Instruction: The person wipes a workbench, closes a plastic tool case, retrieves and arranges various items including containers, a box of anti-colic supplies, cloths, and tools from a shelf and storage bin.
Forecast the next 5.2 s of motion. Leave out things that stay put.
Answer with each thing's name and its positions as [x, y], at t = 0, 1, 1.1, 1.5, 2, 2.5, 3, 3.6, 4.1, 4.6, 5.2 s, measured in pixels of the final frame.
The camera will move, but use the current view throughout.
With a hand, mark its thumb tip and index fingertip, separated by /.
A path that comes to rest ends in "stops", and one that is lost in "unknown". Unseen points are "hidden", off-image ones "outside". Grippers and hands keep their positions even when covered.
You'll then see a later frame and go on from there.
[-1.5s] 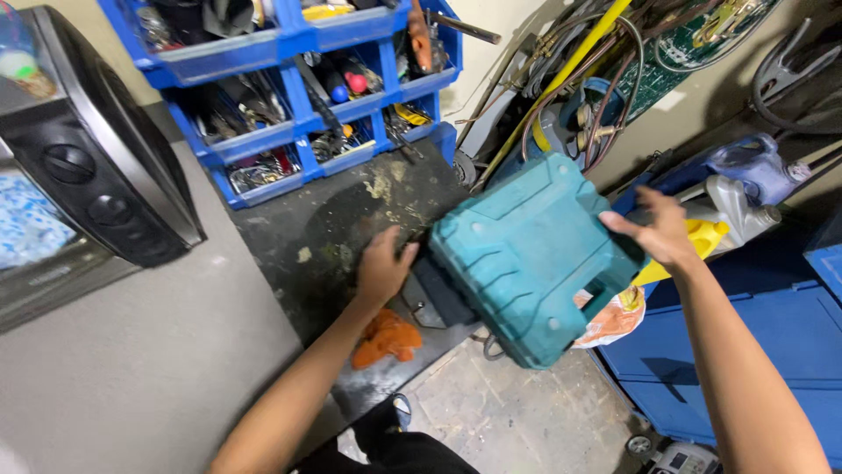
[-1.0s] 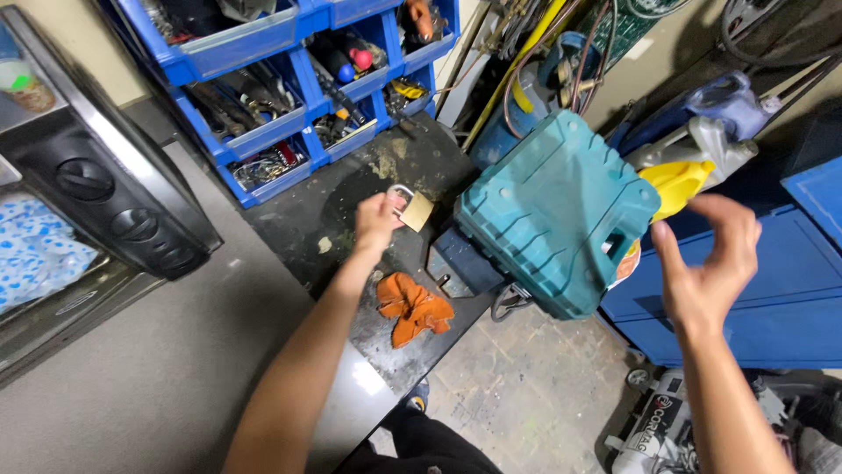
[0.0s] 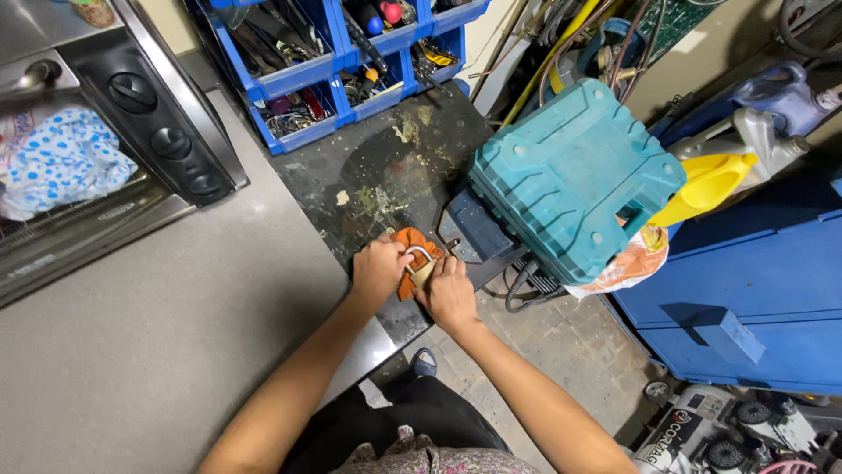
brass padlock: [421, 270] [389, 227] [376, 220] [387, 115] hidden hidden hidden hidden hidden hidden hidden
left hand: [413, 255]/[403, 254] [373, 216]/[368, 213] [360, 207]/[353, 200] [354, 232]/[347, 220] [362, 265]/[358, 258] [367, 273]/[368, 264] [363, 279]/[361, 271] [364, 276]/[362, 266] [359, 284]/[358, 266] [281, 431]/[273, 405] outside
right hand: [415, 292]/[441, 263] [389, 237]/[382, 226] [377, 222]/[373, 211] [385, 117]/[388, 114] [372, 89]/[375, 80] [356, 80]/[357, 70] [340, 70]/[355, 73] [342, 89]/[348, 89] [404, 197]/[399, 178] [355, 386]/[348, 364] outside

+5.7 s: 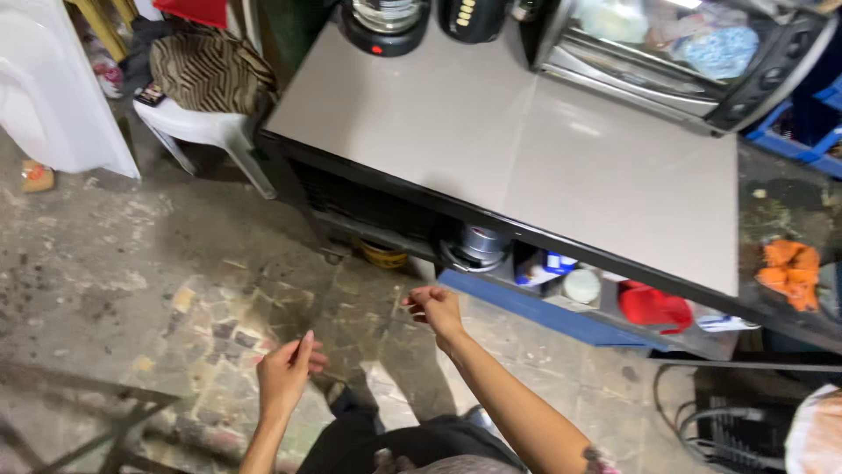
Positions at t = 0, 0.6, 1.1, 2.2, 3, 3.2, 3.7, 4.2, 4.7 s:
dark gray plastic crate: [368, 224] [368, 224] [368, 224] [368, 224] [368, 224] [368, 224] [368, 224] [366, 206] [363, 208]
left hand: [309, 339]/[316, 348] [317, 293]/[315, 290] [302, 244]/[301, 251] [303, 349]/[296, 355] [321, 351]/[321, 357] [325, 352]/[325, 356] [329, 352]/[328, 357] [375, 261]/[370, 253] [401, 213]/[395, 202]
right hand: [415, 295]/[410, 296] [432, 301]/[430, 301] [441, 269]/[437, 283] [437, 300]/[430, 308] [484, 269]/[472, 273] [482, 268]/[468, 277] [450, 218]/[453, 218] stops

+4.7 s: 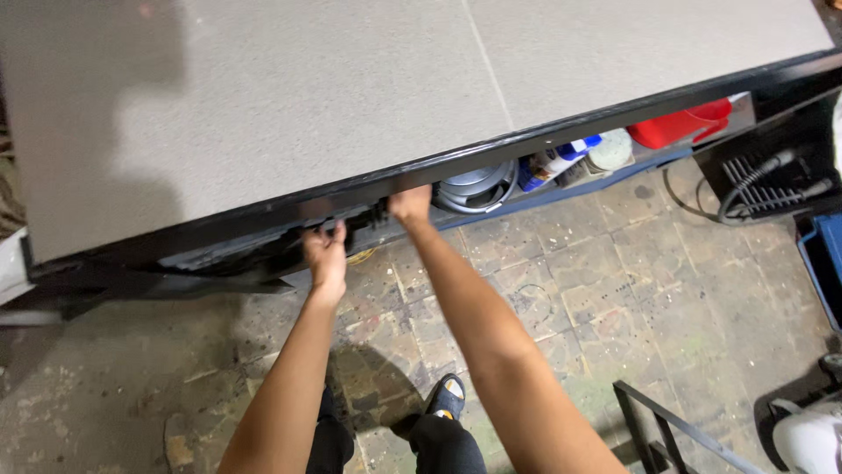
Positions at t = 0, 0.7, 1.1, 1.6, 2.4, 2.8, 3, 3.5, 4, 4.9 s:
dark gray plastic crate: [283, 245] [316, 240] [324, 236] [334, 236] [336, 267] [315, 279] stops
black lidded container: hidden hidden hidden [156, 299] [156, 299] [156, 299] [156, 299] [156, 299] [156, 299] [192, 298]
blue and orange baby bottle box: hidden hidden hidden hidden [163, 263] [163, 263] [163, 263] [199, 262] hidden hidden
left hand: [340, 221]/[320, 209] [369, 473]/[361, 456] [325, 462]/[321, 447] [304, 463]/[307, 447] [275, 426]/[280, 412] [212, 340]/[152, 312] [222, 298]/[134, 289] [229, 258]/[177, 266] [382, 259]/[363, 229] [224, 439]/[232, 424]
right hand: [394, 184]/[398, 171] [351, 242]/[348, 257] [321, 208]/[316, 209] [329, 219]/[330, 228] [336, 283]/[337, 285] [317, 285]/[356, 272] [256, 267]/[294, 225] [270, 251]/[288, 228] [382, 241]/[413, 216] [225, 339]/[272, 243]

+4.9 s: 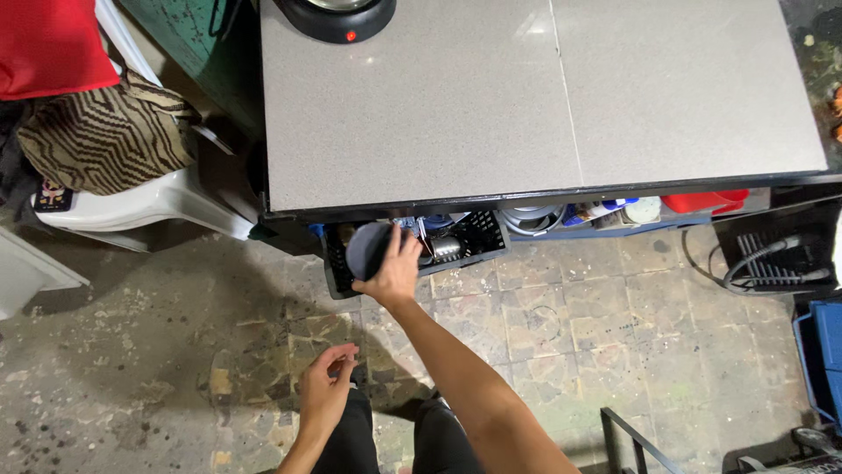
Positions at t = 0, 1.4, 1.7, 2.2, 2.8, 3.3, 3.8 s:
black lidded container: [372, 250] [517, 123] [510, 55] [519, 2] [519, 16] stops
blue and orange baby bottle box: hidden hidden hidden hidden hidden [476, 222] [476, 254]
left hand: [352, 354]/[354, 346] [553, 153]/[490, 114] [537, 84]/[481, 40] [535, 46]/outside [415, 176]/[407, 154] [365, 315]/[363, 292] [420, 357]/[418, 343]
right hand: [354, 286]/[403, 224] [662, 354]/[722, 312] [642, 299]/[690, 273] [591, 282]/[629, 265] [492, 229]/[479, 240] [491, 209]/[480, 214] [517, 292]/[506, 285]

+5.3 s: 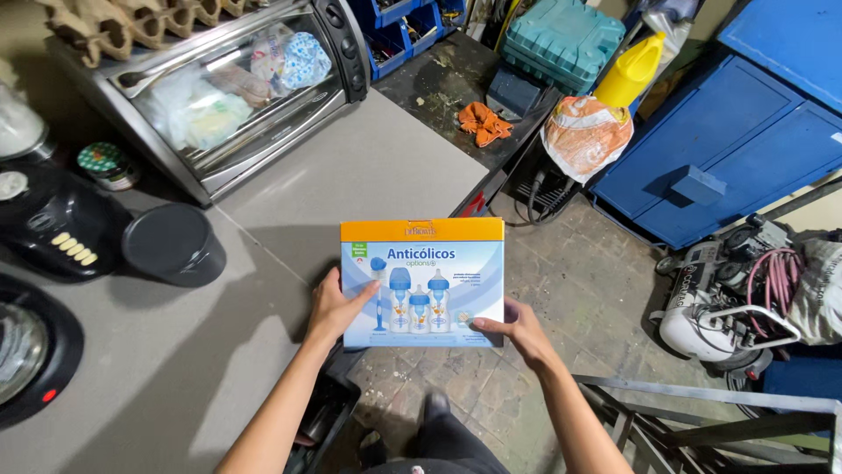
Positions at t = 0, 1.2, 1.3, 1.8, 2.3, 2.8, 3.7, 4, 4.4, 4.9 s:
dark gray plastic crate: [320, 419] [320, 419] [320, 419] [320, 419] [320, 419] [320, 419] outside outside outside outside
blue and orange baby bottle box: [422, 283] [383, 109] [368, 101] stops
black lidded container with white streaks: hidden hidden hidden hidden hidden hidden [234, 438] [234, 438] [234, 438] [254, 418]
left hand: [377, 284]/[357, 275] [365, 143]/[327, 124] [362, 151]/[327, 131] [212, 393]/[196, 391] outside outside outside outside outside outside
right hand: [478, 323]/[479, 308] [427, 119]/[440, 86] [432, 120]/[447, 85] [411, 278]/[413, 273] outside [279, 468]/outside [293, 471]/outside outside [266, 447]/[286, 403] [268, 394]/[277, 377]

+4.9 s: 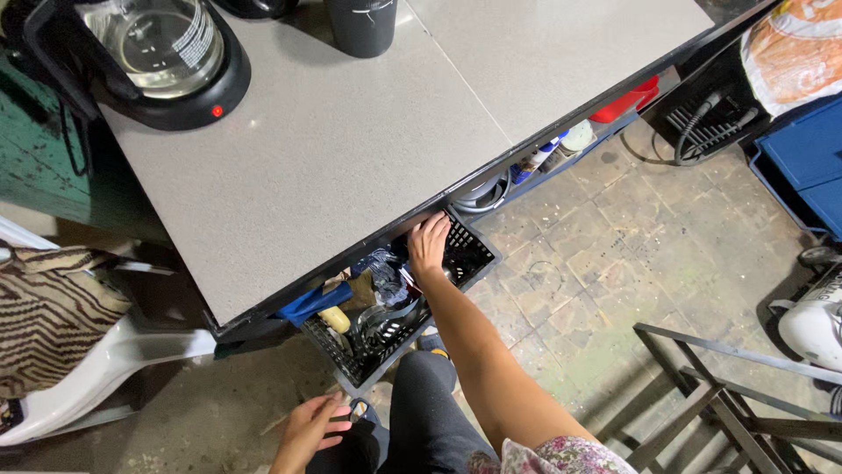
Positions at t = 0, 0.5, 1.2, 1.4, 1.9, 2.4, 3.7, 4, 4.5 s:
black lidded container with white streaks: [413, 240] [428, 264] [499, 250] [486, 171] [473, 46] [438, 11] [438, 11] [438, 11] hidden
dark blue-gray cloth: [383, 275] [383, 275] [383, 275] [383, 275] [383, 275] [383, 275] [533, 285] [737, 365] outside
left hand: [336, 396]/[341, 401] [359, 383]/[360, 383] [504, 304]/[458, 257] [499, 223]/[459, 173] [438, 134]/[423, 108] [402, 233]/[396, 222] [368, 384]/[371, 373] [471, 431]/[474, 420] [691, 458]/[685, 437]
right hand: [419, 229]/[431, 216] [421, 300]/[462, 254] [473, 293]/[542, 260] [468, 214]/[531, 175] [459, 93]/[506, 53] [504, 128]/[522, 104] [616, 289]/[623, 291] [801, 373]/[817, 386] outside

